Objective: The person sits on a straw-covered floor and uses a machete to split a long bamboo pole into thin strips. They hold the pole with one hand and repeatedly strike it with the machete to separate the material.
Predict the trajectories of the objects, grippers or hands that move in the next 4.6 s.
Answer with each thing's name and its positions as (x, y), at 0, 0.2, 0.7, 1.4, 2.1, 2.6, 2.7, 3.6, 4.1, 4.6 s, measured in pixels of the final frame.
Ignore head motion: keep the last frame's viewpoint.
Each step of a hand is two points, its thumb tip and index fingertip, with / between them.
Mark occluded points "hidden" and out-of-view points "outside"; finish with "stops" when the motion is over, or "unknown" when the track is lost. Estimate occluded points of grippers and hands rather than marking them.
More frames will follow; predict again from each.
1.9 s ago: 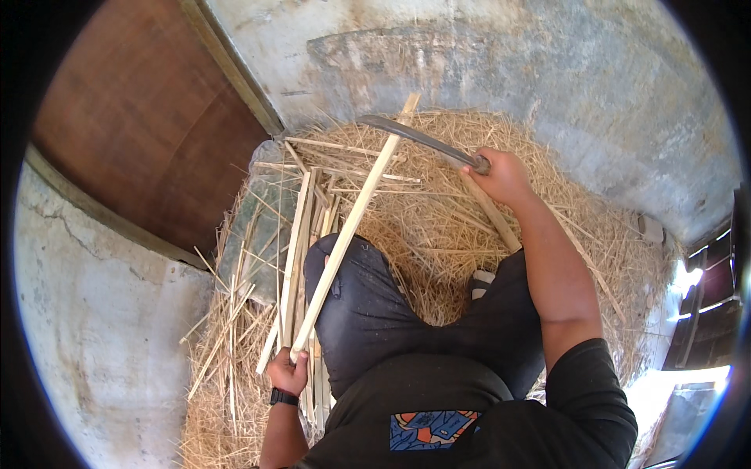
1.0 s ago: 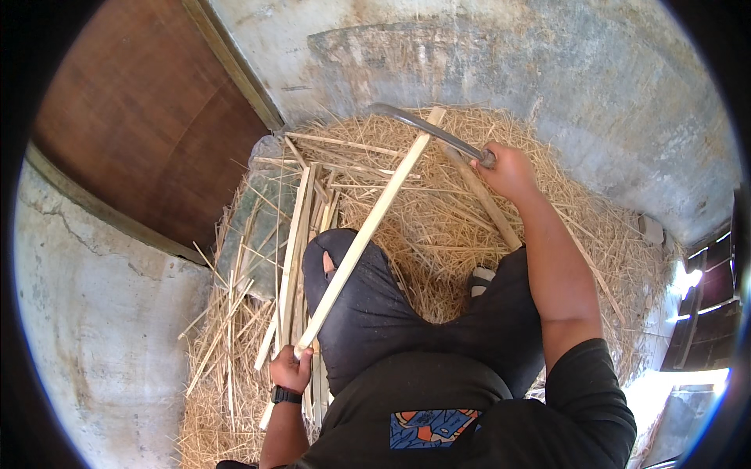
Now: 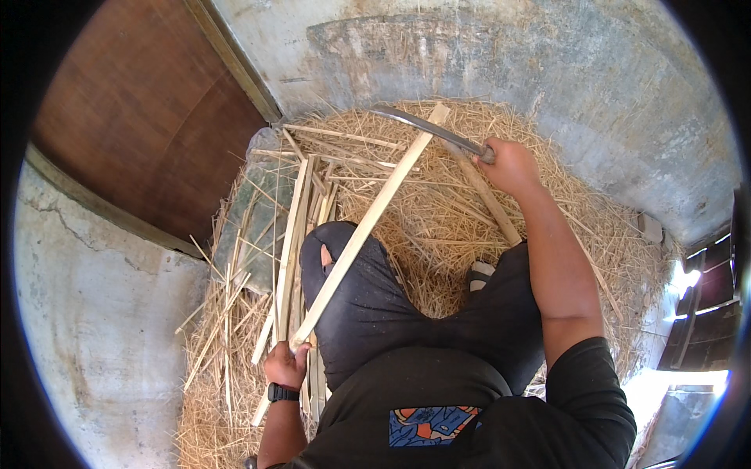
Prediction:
machete with curved steel blade: (439, 131) (441, 131) (450, 122) (448, 142) (462, 130) (407, 169) (393, 188) (407, 156) (389, 176) (406, 143)
long pale bamboo strip: (361, 233) (362, 234) (364, 235) (365, 233) (369, 232) (367, 228) (364, 223) (370, 208) (350, 181) (348, 179)
left hand: (308, 345)/(290, 352) (309, 345)/(289, 352) (307, 345)/(287, 353) (303, 342)/(285, 347) (304, 341)/(294, 349) (301, 343)/(296, 356) (304, 345)/(299, 356) (331, 323)/(330, 330) (317, 305)/(301, 317) (312, 314)/(304, 325)
right hand: (477, 160)/(489, 155) (478, 160)/(489, 155) (481, 160)/(491, 155) (482, 171)/(490, 163) (474, 167)/(483, 156) (454, 190)/(461, 177) (445, 198)/(451, 182) (452, 184)/(462, 176) (446, 195)/(448, 189) (453, 178)/(453, 169)

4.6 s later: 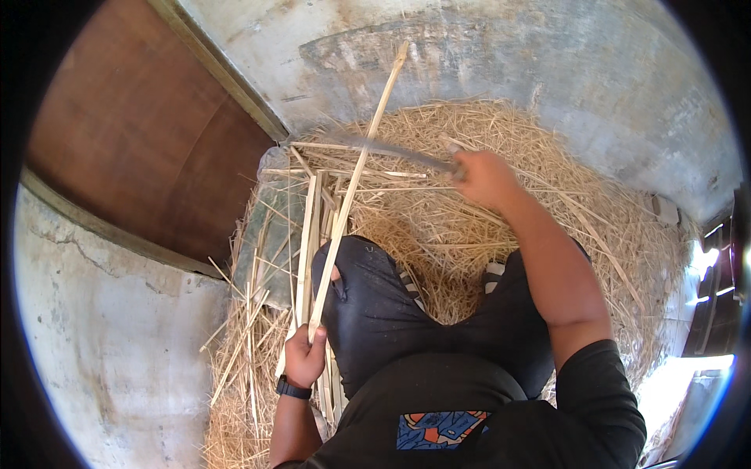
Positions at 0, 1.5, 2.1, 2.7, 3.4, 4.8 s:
machete with curved steel blade: (404, 152) (444, 104) (419, 149) (413, 157) (455, 98) (449, 108)
long pale bamboo strip: (351, 193) (368, 203) (353, 191) (346, 186) (370, 192) (368, 196)
left hand: (324, 327)/(318, 338) (297, 335)/(286, 344) (295, 330)/(280, 336) (297, 328)/(296, 338) (292, 331)/(289, 340) (291, 337)/(288, 347)
right hand: (453, 183)/(453, 174) (477, 156)/(486, 146) (468, 172)/(478, 162) (461, 173)/(474, 165) (481, 149)/(492, 147) (480, 154)/(486, 147)

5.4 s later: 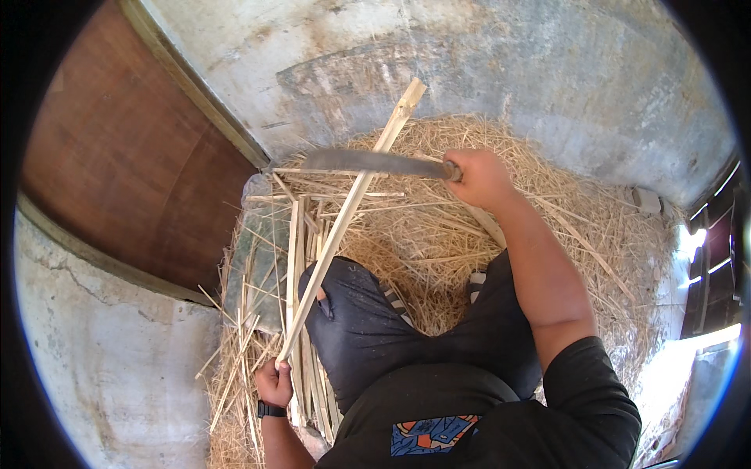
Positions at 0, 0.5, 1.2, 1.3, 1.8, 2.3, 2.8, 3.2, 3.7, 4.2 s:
machete with curved steel blade: (392, 164) (389, 178) (414, 123) (414, 122) (424, 122) (435, 110) (418, 138) (465, 88) (405, 110) (403, 138)
long pale bamboo strip: (345, 216) (347, 219) (341, 221) (338, 223) (334, 232) (336, 222) (347, 209) (334, 203) (339, 214) (340, 221)
right hand: (449, 178)/(448, 167) (442, 184)/(446, 176) (448, 172)/(461, 155) (448, 173)/(461, 152) (451, 169)/(459, 150) (460, 162)/(465, 150) (457, 176)/(462, 163) (472, 144)/(482, 141) (445, 160)/(457, 145) (455, 168)/(457, 150)

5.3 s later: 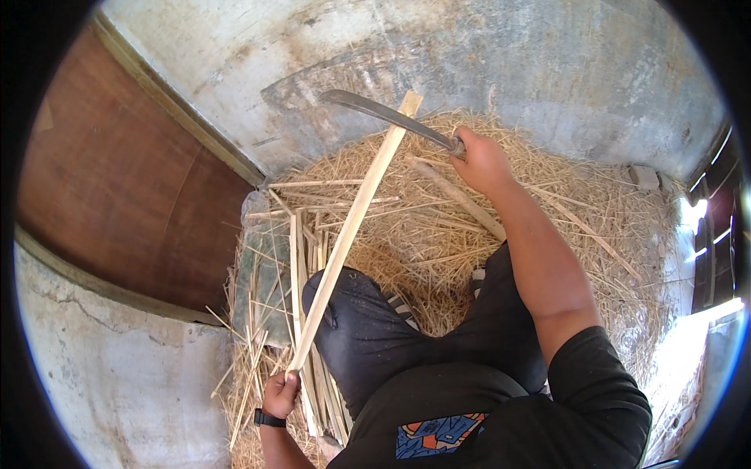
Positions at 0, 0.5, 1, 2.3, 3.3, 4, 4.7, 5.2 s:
machete with curved steel blade: (404, 121) (405, 119) (408, 115) (407, 122) (353, 212) (361, 187) (372, 177) (403, 127)
long pale bamboo strip: (350, 226) (352, 228) (352, 223) (353, 227) (334, 191) (335, 198) (344, 208) (358, 212)
left hand: (291, 372)/(297, 391) (294, 373)/(298, 391) (293, 369)/(297, 387) (292, 368)/(296, 383) (297, 333)/(291, 344) (307, 344)/(303, 342) (318, 346)/(308, 342) (316, 341)/(306, 346)
right hand: (454, 158)/(457, 143) (458, 155)/(458, 140) (459, 154)/(460, 141) (460, 152)/(459, 140) (417, 203)/(410, 194) (423, 191)/(420, 184) (428, 197)/(430, 186) (445, 168)/(444, 158)

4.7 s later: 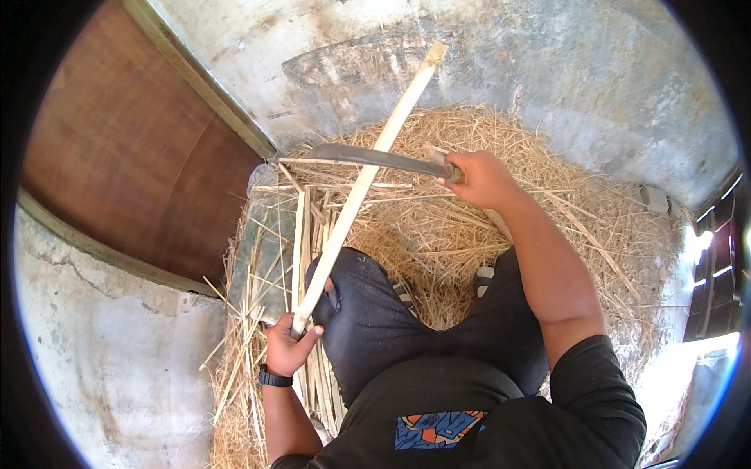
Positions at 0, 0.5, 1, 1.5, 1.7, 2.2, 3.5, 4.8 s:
machete with curved steel blade: (393, 161) (430, 114) (433, 120) (407, 148) (408, 142) (391, 211) (415, 190) (420, 195)
long pale bamboo strip: (359, 189) (374, 195) (352, 190) (341, 199) (338, 205) (360, 247) (375, 278) (381, 275)
left hand: (318, 328)/(307, 323) (317, 323)/(306, 327) (301, 326)/(293, 326) (294, 337)/(287, 337) (297, 350)/(291, 351) (332, 373)/(329, 381) (338, 373)/(322, 381) (338, 370)/(322, 379)
right hand: (447, 188)/(450, 176) (468, 161)/(467, 150) (453, 168)/(458, 158) (454, 172)/(463, 164) (456, 170)/(463, 164) (447, 210)/(450, 199) (457, 224)/(465, 213) (458, 228)/(463, 212)

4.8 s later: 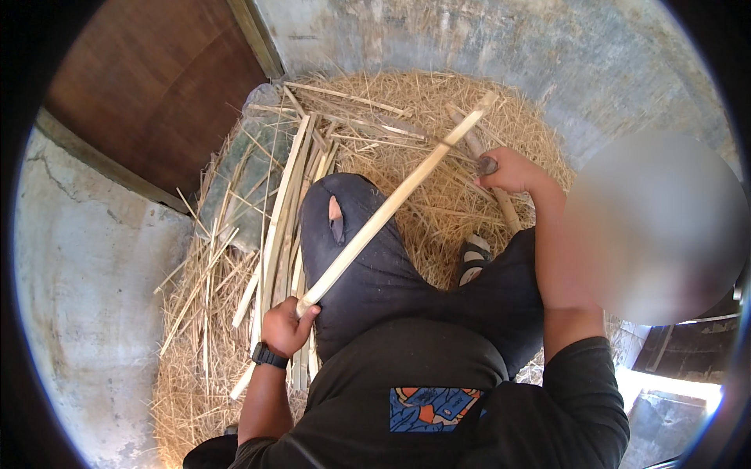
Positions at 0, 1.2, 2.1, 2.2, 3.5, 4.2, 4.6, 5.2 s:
machete with curved steel blade: (446, 144) (475, 111) (486, 119) (484, 118) (480, 115) (462, 141) (515, 92) (485, 94)
long pale bamboo strip: (385, 213) (381, 203) (381, 205) (384, 201) (387, 201) (394, 173) stops
left hand: (318, 309)/(297, 317) (310, 299)/(289, 307) (312, 293)/(291, 298) (311, 292)/(290, 297) (308, 290)/(288, 291) (310, 289)/(296, 289) (309, 291)/(294, 290) (303, 291)/(289, 288)
right hand: (476, 186)/(481, 173) (493, 159)/(498, 152) (509, 165)/(511, 155) (508, 162)/(511, 154) (511, 156)/(509, 149) (500, 168)/(499, 158) (518, 136)/(522, 129) (512, 140)/(514, 133)

